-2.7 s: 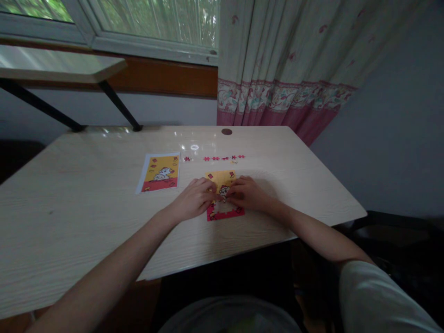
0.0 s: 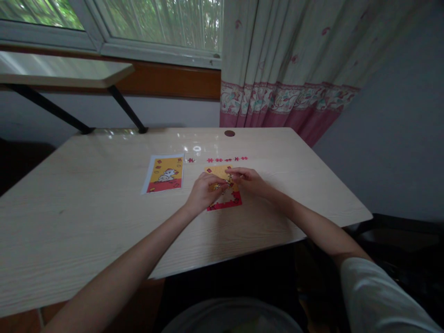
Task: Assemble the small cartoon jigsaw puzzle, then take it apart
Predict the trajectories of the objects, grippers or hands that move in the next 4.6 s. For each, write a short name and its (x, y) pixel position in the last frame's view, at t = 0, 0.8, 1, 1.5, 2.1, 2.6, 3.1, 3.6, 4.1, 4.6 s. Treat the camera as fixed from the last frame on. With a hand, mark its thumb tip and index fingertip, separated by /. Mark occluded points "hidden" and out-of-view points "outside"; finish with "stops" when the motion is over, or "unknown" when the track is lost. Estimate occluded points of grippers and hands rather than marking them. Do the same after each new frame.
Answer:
left hand: (227, 185)/(226, 185) (225, 182)/(225, 184) (222, 181)/(223, 183) (223, 183)/(224, 185) (215, 192)/(225, 191) (218, 193)/(225, 192) (214, 193)/(225, 191) (207, 188)/(209, 177) (212, 194)/(211, 177) (212, 195)/(211, 177)
right hand: (231, 177)/(224, 174) (229, 179)/(232, 178) (231, 179)/(233, 178) (235, 182)/(235, 181) (234, 189)/(236, 189) (236, 193)/(234, 193) (236, 191)/(234, 192) (237, 187)/(230, 178) stops

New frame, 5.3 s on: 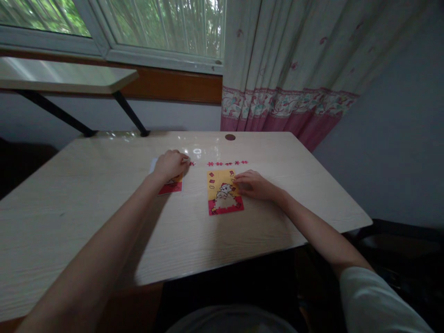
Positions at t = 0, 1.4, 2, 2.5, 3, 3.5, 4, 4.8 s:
red, black and white jigsaw piece: (191, 164) (222, 181) (226, 184) (224, 182) (227, 184) (231, 199) (231, 199) (235, 198)
left hand: (188, 162)/(187, 160) (221, 181)/(221, 177) (224, 187)/(224, 180) (227, 186)/(223, 181) (222, 184)/(223, 182) (209, 184)/(212, 183) (209, 186)/(213, 186) (212, 192)/(219, 191)
right hand: (239, 193)/(233, 184) (232, 185)/(229, 179) (230, 184)/(231, 183) (231, 185)/(230, 181) (232, 189)/(232, 184) (235, 203)/(236, 197) (235, 202)/(234, 196) (239, 193)/(239, 193)

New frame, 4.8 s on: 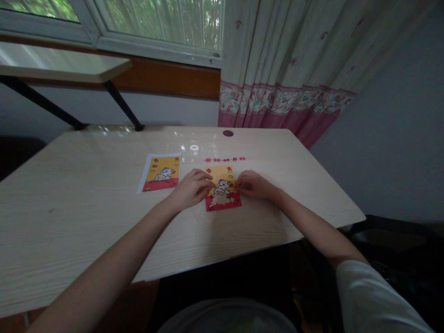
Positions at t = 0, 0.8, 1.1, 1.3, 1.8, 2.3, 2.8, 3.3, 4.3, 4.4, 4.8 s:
red jigsaw piece with dark markings: (234, 159) (234, 159) (234, 159) (234, 159) (234, 159) (234, 159) (234, 159) (235, 160) (222, 178) stops
left hand: (209, 188)/(216, 188) (222, 201)/(231, 197) (218, 202)/(229, 198) (214, 200)/(227, 199) (215, 200)/(226, 201) (204, 184)/(213, 179) (203, 183)/(209, 178) (203, 183)/(208, 179) (215, 183)/(217, 185) stops
right hand: (237, 190)/(236, 189) (237, 194)/(233, 196) (238, 195)/(233, 196) (238, 198)/(233, 199) (238, 199)/(233, 201) (241, 182)/(238, 182) (245, 164)/(242, 155) (236, 161)/(234, 157) (224, 180)/(224, 175) stops

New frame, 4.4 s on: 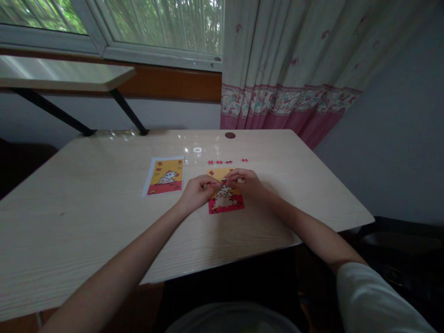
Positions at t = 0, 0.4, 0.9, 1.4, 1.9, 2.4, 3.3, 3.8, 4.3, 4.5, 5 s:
red jigsaw piece with dark markings: (224, 181) (223, 181) (223, 183) (227, 192) (219, 198) (219, 198) hidden hidden hidden hidden hidden
red jigsaw piece with a black edge: (228, 162) (228, 162) (228, 162) (228, 162) (228, 162) (228, 162) (228, 162) (228, 162) (231, 164) (231, 164) (226, 185)
left hand: (219, 185)/(220, 187) (218, 184)/(218, 186) (217, 186)/(219, 188) (211, 185)/(213, 176) (215, 195)/(214, 179) (217, 195)/(214, 179) (219, 194)/(215, 176) (219, 193)/(214, 176) (217, 191)/(214, 176) (215, 185)/(213, 176) (223, 189)/(224, 190)
right hand: (226, 185)/(226, 178) (225, 184)/(225, 178) (226, 187)/(225, 183) (227, 191)/(227, 188) (223, 201)/(223, 197) (223, 202)/(223, 199) (245, 169)/(244, 169) (235, 162)/(233, 161) (233, 165)/(232, 163) (234, 166)/(233, 164) (230, 188)/(230, 186)

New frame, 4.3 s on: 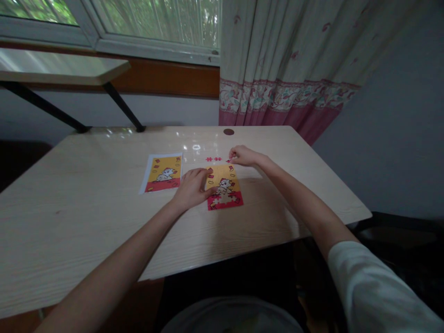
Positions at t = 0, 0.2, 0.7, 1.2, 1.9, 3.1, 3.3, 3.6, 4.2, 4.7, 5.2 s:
red jigsaw piece with a black edge: (229, 161) (230, 161) (224, 181) (223, 180) (225, 181) (228, 194) (226, 194) (226, 195) hidden hidden hidden
left hand: (216, 188)/(212, 173) (213, 182)/(211, 173) (222, 186)/(222, 187) (218, 181)/(219, 184) (219, 182)/(220, 185) (220, 193)/(213, 176) (220, 193)/(213, 176) (221, 193)/(213, 176) (214, 198)/(211, 175) stops
right hand: (231, 162)/(230, 160) (232, 163)/(232, 161) (228, 185)/(229, 183) (231, 180)/(231, 180) (231, 183)/(231, 183) (231, 194)/(232, 193) (232, 195)/(229, 195) (233, 198)/(228, 197) (236, 196)/(232, 188) (238, 190)/(233, 183) (246, 159)/(244, 158)

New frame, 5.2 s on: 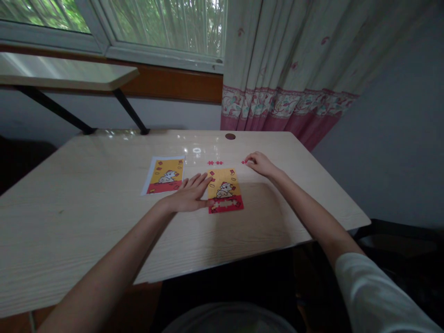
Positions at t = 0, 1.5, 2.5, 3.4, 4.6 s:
plain red jigsaw piece: (244, 162) (222, 184) (226, 184) (220, 204) (219, 204)
left hand: (215, 201)/(213, 179) (216, 186)/(218, 188) (210, 182)/(210, 176) (214, 203)/(213, 177) (214, 201)/(213, 177)
right hand: (247, 164)/(245, 163) (231, 182)/(230, 180) (232, 185)/(232, 185) (225, 204)/(226, 203) (229, 187)/(228, 187)

